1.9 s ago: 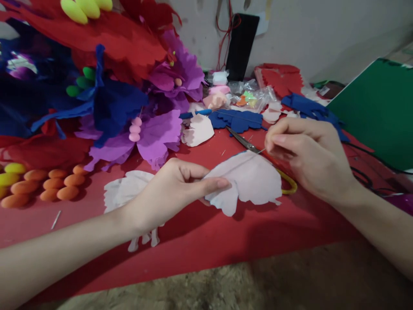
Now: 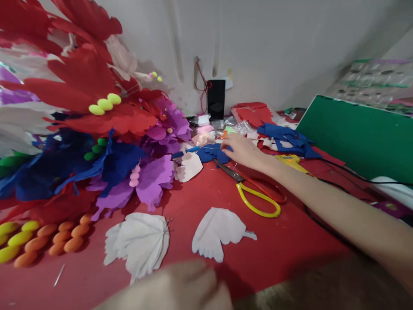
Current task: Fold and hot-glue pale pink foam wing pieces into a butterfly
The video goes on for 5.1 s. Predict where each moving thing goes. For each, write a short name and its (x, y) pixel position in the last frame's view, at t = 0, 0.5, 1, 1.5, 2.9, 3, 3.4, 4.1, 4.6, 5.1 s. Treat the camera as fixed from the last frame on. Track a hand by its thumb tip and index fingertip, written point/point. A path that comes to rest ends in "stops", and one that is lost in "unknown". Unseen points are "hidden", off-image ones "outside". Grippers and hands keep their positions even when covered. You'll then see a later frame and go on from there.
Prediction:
pale pink foam wing piece: (219, 231) (224, 233) (223, 233) (222, 238) (217, 260) stops
long thin wire: hidden hidden hidden hidden (238, 221) (238, 222) (238, 223) (234, 237) (232, 238) (219, 232)
left hand: (218, 295)/(223, 297) (208, 247)/(223, 229) (205, 247)/(220, 235) (198, 245)/(219, 227) (204, 250)/(209, 252) (203, 254)/(210, 250) (202, 264)/(212, 247) (200, 263)/(218, 256) (199, 261)/(215, 258) (213, 230)/(215, 242)
right hand: (218, 153)/(219, 148) (216, 150)/(218, 145) (213, 143)/(214, 139) (212, 135)/(214, 136) (241, 215)/(243, 218) (241, 216)/(242, 219) (240, 219)/(244, 222) (239, 231)/(239, 235) (237, 231)/(238, 237) (222, 225)/(226, 232)

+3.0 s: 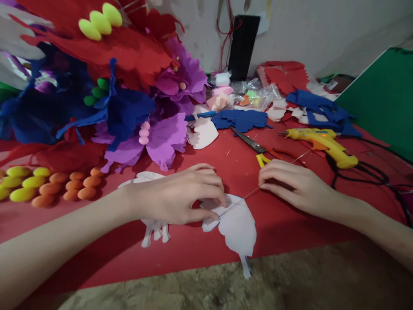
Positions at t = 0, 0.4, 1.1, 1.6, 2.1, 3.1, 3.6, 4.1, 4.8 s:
long thin wire: (257, 190) (257, 192) (252, 204) (250, 205) (242, 196) (253, 166) (223, 103) (233, 100) (258, 132)
scissors with yellow and red handles: (259, 153) (259, 153) (259, 153) (259, 153) (259, 153) (267, 157) (293, 152) (294, 161) (297, 180)
left hand: (218, 216)/(225, 213) (216, 224)/(227, 211) (214, 224)/(232, 219) (213, 222)/(229, 221) (235, 194)/(235, 206) (232, 187)/(225, 192) (205, 145)/(201, 148) (221, 129)/(221, 130) (241, 152)/(238, 163)
right hand: (263, 184)/(262, 188) (261, 187)/(263, 192) (258, 200)/(257, 203) (255, 199)/(255, 205) (250, 189)/(247, 197) (278, 165)/(269, 150) (279, 155)/(278, 165) unknown

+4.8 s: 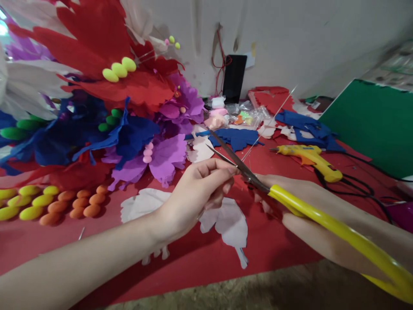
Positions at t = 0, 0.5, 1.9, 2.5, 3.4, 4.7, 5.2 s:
pale pink foam wing piece: (228, 222) (228, 222) (228, 222) (232, 225) (237, 227) (232, 218) (228, 215)
long thin wire: (245, 156) (242, 162) (230, 185) (254, 218) (266, 258) (260, 247) (237, 222)
scissors with yellow and red handles: (281, 196) (277, 199) (259, 180) stops
left hand: (233, 172)/(230, 182) (232, 176)/(231, 186) (233, 174)/(232, 167) (234, 249)/(241, 218) (236, 227)/(240, 221) (222, 196)/(223, 198) (223, 200)/(216, 200)
right hand: (277, 205)/(247, 197) (263, 196)/(262, 209) (242, 194)/(232, 191) (264, 199)/(260, 208) (269, 239)/(265, 254) (265, 223)/(260, 235) (239, 210)/(240, 216)

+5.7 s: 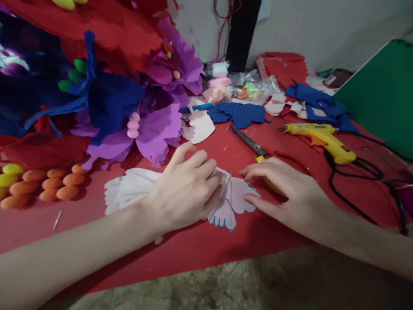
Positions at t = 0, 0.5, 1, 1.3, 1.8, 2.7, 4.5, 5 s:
pale pink foam wing piece: (231, 198) (237, 202) (234, 203) (232, 202) (232, 203) (231, 203) (239, 200) (239, 201)
long thin wire: (231, 194) (231, 194) (232, 202) (231, 201) (232, 201) (230, 201) (231, 198) (229, 202)
left hand: (225, 181)/(213, 185) (223, 189)/(231, 187) (231, 230)/(238, 176) (230, 229)/(237, 178) (229, 226)/(235, 176) (231, 227)/(234, 182) (235, 225)/(233, 180) (231, 222)/(234, 194)
right hand: (246, 188)/(246, 181) (234, 214)/(241, 189) (247, 207)/(242, 197) (249, 211)/(238, 212) (249, 211)/(236, 210) (249, 219)/(235, 216) (324, 143)/(328, 143) (317, 134)/(328, 144)

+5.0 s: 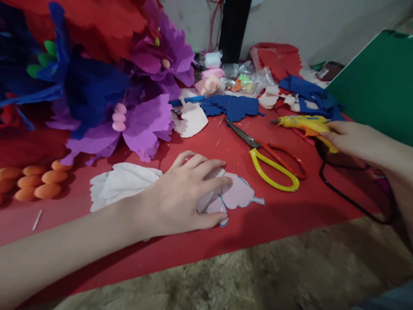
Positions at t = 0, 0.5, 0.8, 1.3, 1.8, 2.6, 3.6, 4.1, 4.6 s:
pale pink foam wing piece: (231, 194) (231, 194) (229, 194) (223, 195) (224, 195) (224, 195) (228, 196) (227, 196) (224, 196)
yellow hot glue gun: (310, 128) (299, 129) (286, 130) (268, 159) (267, 163) (266, 164) (275, 146) (275, 145) (275, 163)
left hand: (224, 215)/(227, 188) (224, 217)/(227, 187) (224, 220)/(226, 173) (223, 217)/(225, 171) (225, 220)/(225, 172) (227, 224)/(224, 172) stops

